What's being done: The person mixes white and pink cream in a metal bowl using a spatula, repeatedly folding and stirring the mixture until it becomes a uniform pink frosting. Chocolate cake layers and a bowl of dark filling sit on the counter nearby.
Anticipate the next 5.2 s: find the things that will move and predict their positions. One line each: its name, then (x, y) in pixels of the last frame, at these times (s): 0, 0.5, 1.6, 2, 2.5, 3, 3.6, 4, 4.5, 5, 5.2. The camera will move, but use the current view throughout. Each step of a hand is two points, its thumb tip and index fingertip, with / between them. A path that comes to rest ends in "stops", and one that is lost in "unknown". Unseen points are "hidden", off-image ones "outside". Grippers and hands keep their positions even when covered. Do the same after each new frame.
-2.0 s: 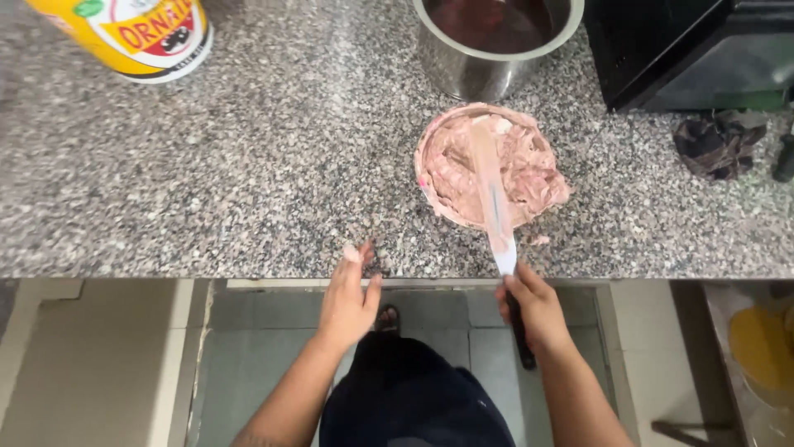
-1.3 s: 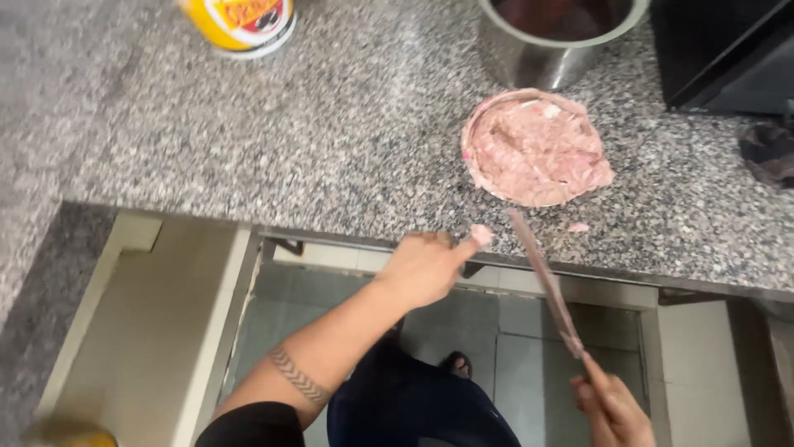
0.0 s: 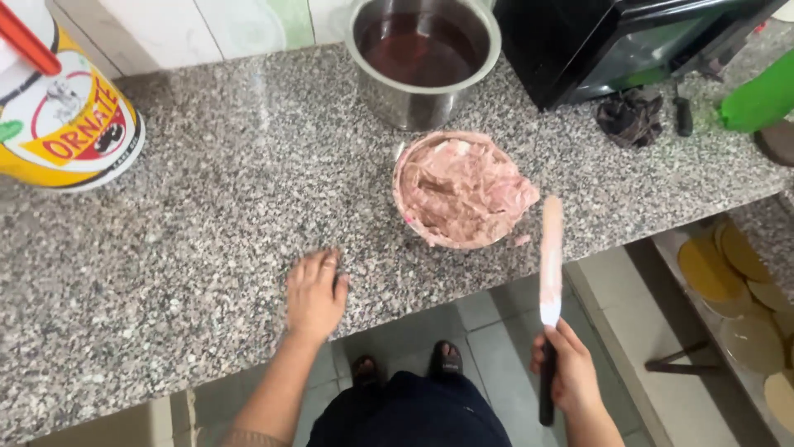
long metal spatula with black handle: (550, 308) (530, 300) (552, 320) (552, 289) (546, 312) (558, 325) (551, 332) (590, 281) (574, 266) (509, 277) (536, 311)
metal bowl of pink cream: (459, 190) (459, 190) (459, 190) (459, 190) (459, 190) (459, 190) (459, 190) (459, 190) (450, 187) (416, 207) (411, 216)
left hand: (342, 277)/(333, 251) (343, 276)/(333, 253) (341, 276)/(331, 254) (341, 279)/(330, 256) (342, 279)/(331, 256) (345, 275)/(334, 251) (343, 274)/(332, 252) (332, 264)/(322, 243) (359, 192)/(398, 209) (332, 255)/(381, 254) (334, 281)/(383, 282)
right hand: (549, 334)/(543, 318) (531, 323)/(523, 305) (590, 361)/(574, 324) (585, 325)/(575, 296) (579, 351)/(569, 322) (597, 355)/(593, 321) (588, 371)/(580, 343) (610, 314)/(619, 291) (589, 318)/(586, 286) (541, 336)/(529, 305) (579, 350)/(558, 315)

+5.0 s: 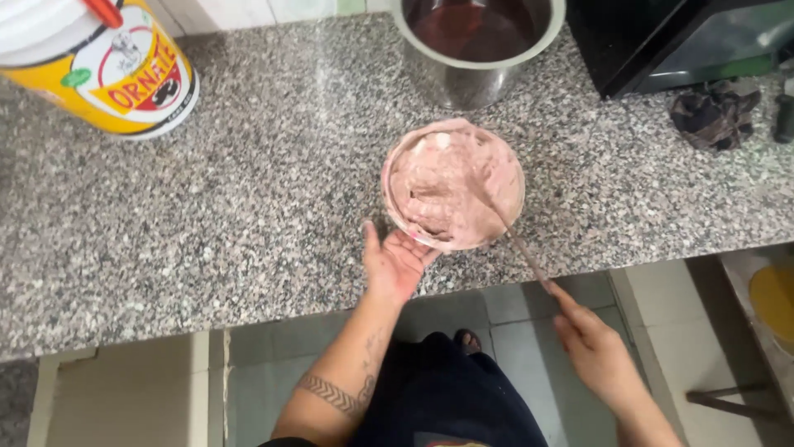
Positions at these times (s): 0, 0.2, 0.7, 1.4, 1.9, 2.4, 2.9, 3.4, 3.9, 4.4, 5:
long metal spatula with black handle: (538, 271) (562, 311) (513, 175) (549, 110) (539, 151) (539, 166) (569, 162) (485, 272) (522, 230) (492, 262) (524, 212)
metal bowl of pink cream: (453, 186) (445, 195) (443, 189) (443, 189) (443, 189) (443, 189) (443, 189) (443, 207) (432, 222) (438, 195) (440, 211)
left hand: (363, 223)/(410, 228) (361, 247)/(408, 256) (325, 277)/(317, 265) (332, 272)/(313, 255) (336, 274)/(315, 258) (349, 313)/(330, 293) (357, 385)/(350, 365) (437, 275)/(404, 217) (410, 280)/(371, 212) (416, 259)/(367, 191) (415, 267)/(376, 188)
right hand: (562, 336)/(555, 303) (603, 358)/(586, 318) (529, 196)/(528, 168) (570, 108)/(568, 93) (565, 130)/(547, 131) (582, 176)/(550, 159) (595, 171)/(583, 144) (505, 279)/(495, 254) (520, 257)/(517, 233) (495, 259)/(499, 252) (521, 239)/(518, 227)

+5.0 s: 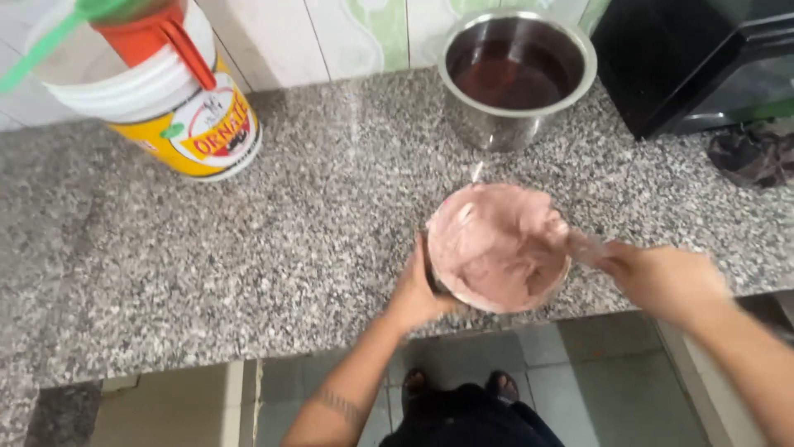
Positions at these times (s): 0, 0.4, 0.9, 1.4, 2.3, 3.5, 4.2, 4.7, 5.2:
long metal spatula with black handle: (588, 251) (594, 268) (577, 301) (606, 263) (565, 299) (602, 286) (589, 277) (561, 262) (706, 261)
metal bowl of pink cream: (498, 248) (501, 232) (507, 231) (506, 246) (501, 244) (521, 241) (516, 217) (506, 214) (513, 222)
left hand: (475, 305)/(436, 226) (471, 304)/(432, 231) (486, 299)/(457, 229) (481, 312)/(443, 226) (485, 319)/(446, 243) (481, 307)/(440, 231) (495, 294)/(449, 227) (448, 237)/(458, 242) (449, 237)/(454, 240)
right hand: (587, 279)/(582, 266) (589, 287)/(590, 276) (569, 299)/(562, 282) (601, 288)/(582, 267) (593, 317)/(574, 290) (603, 309)/(598, 289) (585, 290)/(576, 273) (586, 284)/(586, 281) (712, 292)/(704, 277)

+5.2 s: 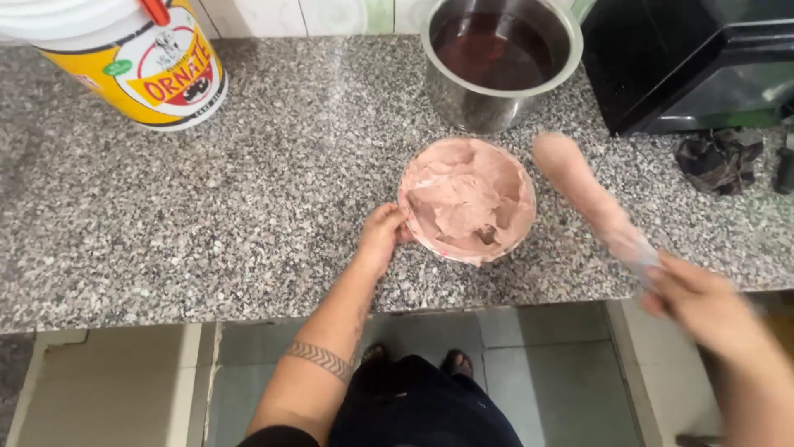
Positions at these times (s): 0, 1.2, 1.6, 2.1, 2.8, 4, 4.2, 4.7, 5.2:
long metal spatula with black handle: (635, 251) (566, 290) (609, 342) (567, 216) (520, 201) (548, 206) (506, 292) (479, 231) (492, 222)
metal bowl of pink cream: (466, 201) (478, 202) (472, 204) (458, 208) (458, 208) (425, 196) (430, 204) (422, 197) (430, 202)
left hand: (404, 211)/(409, 215) (414, 218)/(419, 224) (411, 222)/(417, 226) (365, 273)/(360, 256) (362, 279)/(347, 259) (390, 212)/(391, 200) (386, 232)/(387, 223) (385, 253)/(401, 254) (368, 203)/(373, 208)
right hand: (636, 279)/(632, 266) (590, 341)/(581, 315) (663, 393)/(642, 350) (573, 236)/(577, 203) (546, 194)/(534, 169) (606, 227)/(569, 200) (531, 301)/(522, 287) (502, 254)/(495, 241) (526, 234)/(491, 216)

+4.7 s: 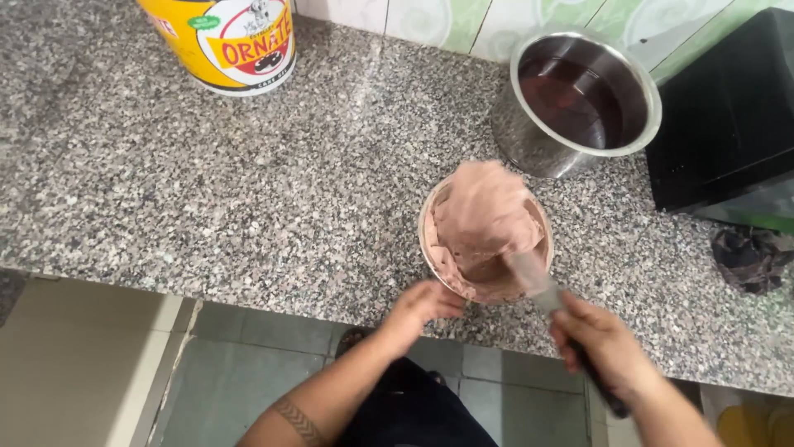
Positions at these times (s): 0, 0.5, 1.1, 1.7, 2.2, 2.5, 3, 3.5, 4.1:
long metal spatula with black handle: (541, 288) (568, 287) (621, 274) (568, 287) (591, 301) (627, 254) (522, 345) (644, 247) (634, 234)
metal bowl of pink cream: (484, 237) (492, 244) (490, 247) (494, 243) (500, 250) (499, 253) (494, 255) (494, 250) (502, 247)
left hand: (437, 286)/(449, 289) (430, 230)/(431, 235) (457, 255)/(461, 246) (443, 286)/(456, 290) (444, 244)/(443, 244) (466, 240)/(462, 237) (445, 272)/(444, 274) (416, 246)/(430, 258) (474, 237)/(478, 225)
right hand: (565, 319)/(553, 300) (604, 310)/(566, 281) (661, 314)/(630, 279) (590, 320)/(580, 301) (649, 329)/(601, 293) (716, 319)/(658, 268) (539, 365)/(527, 350) (660, 317)/(650, 286) (698, 287)/(647, 243)

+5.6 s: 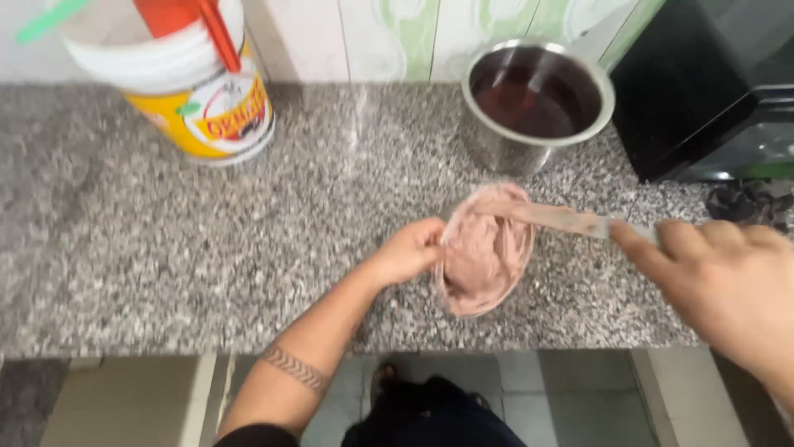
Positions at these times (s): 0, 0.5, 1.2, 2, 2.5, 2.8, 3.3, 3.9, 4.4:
long metal spatula with black handle: (608, 228) (534, 335) (592, 270) (568, 298) (555, 284) (525, 295) (567, 255) (546, 284) (571, 248)
metal bowl of pink cream: (485, 250) (482, 255) (489, 254) (497, 250) (484, 241) (487, 236) (481, 248) (482, 234) (483, 205)
left hand: (445, 247)/(443, 241) (447, 305)/(447, 301) (479, 319)/(450, 255) (466, 310)/(427, 238) (471, 301)/(452, 242) (465, 294)/(422, 225) (461, 321)/(424, 242) (471, 306)/(445, 248) (478, 302)/(430, 234)
right hand: (695, 264)/(636, 228) (556, 356)/(544, 347) (588, 295)/(583, 283) (578, 308)/(559, 289) (570, 295)/(558, 282) (561, 303)/(536, 275) (556, 281)/(552, 279) (549, 303)/(544, 293) (580, 277)/(581, 276)

